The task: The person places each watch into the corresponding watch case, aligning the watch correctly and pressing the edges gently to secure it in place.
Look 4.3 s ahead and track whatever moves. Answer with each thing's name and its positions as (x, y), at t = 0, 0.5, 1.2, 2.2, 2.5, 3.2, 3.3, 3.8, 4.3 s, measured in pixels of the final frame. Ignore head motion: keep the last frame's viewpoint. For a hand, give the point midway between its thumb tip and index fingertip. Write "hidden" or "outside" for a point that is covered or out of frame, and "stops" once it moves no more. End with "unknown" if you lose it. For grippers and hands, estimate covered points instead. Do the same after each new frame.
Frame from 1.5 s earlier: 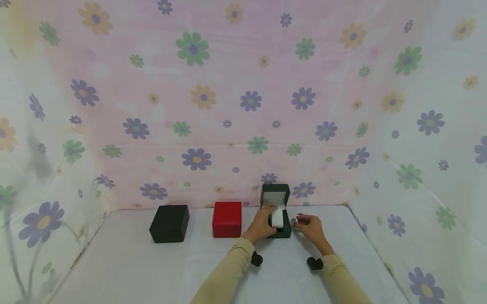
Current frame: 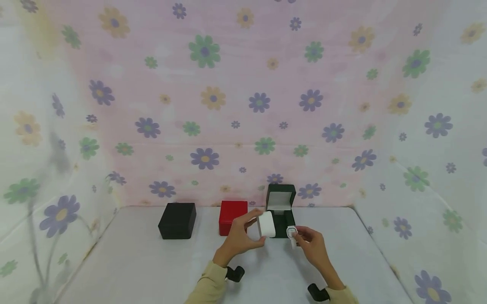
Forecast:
white wristwatch: (292, 234) (268, 255) (252, 235) (242, 230) (242, 230) (244, 228) (243, 228) (233, 234) (238, 227)
white watch cushion: (266, 225) (252, 245) (240, 248) (233, 235) (232, 232) (234, 230) (233, 230) (229, 227) (229, 240)
left hand: (260, 226) (245, 244) (232, 247) (222, 235) (223, 234) (223, 231) (224, 231) (222, 232) (220, 239)
right hand: (288, 231) (263, 248) (249, 228) (237, 235) (236, 234) (239, 231) (239, 231) (233, 243) (237, 232)

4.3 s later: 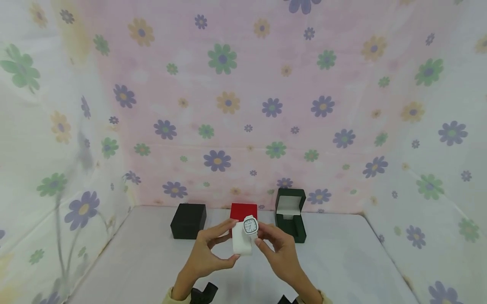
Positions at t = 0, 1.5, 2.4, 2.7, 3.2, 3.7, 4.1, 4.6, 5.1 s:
white wristwatch: (250, 226) (247, 227) (253, 243) (252, 247) (252, 251) (255, 244) (256, 247) (251, 249) (255, 256)
white watch cushion: (241, 239) (244, 231) (249, 246) (249, 250) (250, 254) (250, 248) (252, 251) (250, 251) (252, 259)
left hand: (232, 237) (236, 231) (240, 243) (241, 246) (242, 250) (244, 244) (245, 246) (242, 246) (244, 254)
right hand: (249, 231) (251, 240) (250, 242) (249, 247) (248, 248) (245, 242) (247, 246) (251, 248) (252, 255)

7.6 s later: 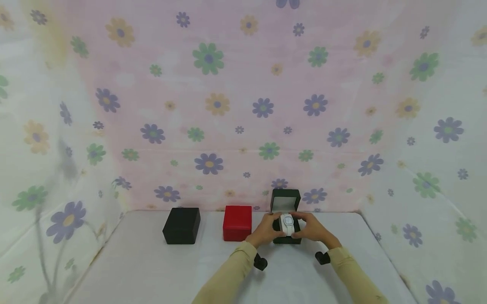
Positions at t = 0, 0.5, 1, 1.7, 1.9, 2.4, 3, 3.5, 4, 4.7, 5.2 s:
left hand: (280, 223) (279, 224) (279, 224) (279, 224) (278, 224) (266, 203) (272, 188) (273, 190) (273, 195) (276, 216) (274, 230)
right hand: (285, 224) (284, 224) (284, 224) (284, 225) (284, 225) (296, 206) (289, 190) (289, 192) (289, 196) (289, 216) (288, 230)

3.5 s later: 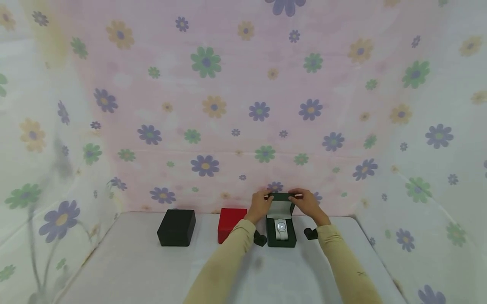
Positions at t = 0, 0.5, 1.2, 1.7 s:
left hand: (268, 193) (268, 198) (271, 218) (269, 233)
right hand: (284, 195) (284, 199) (284, 219) (283, 233)

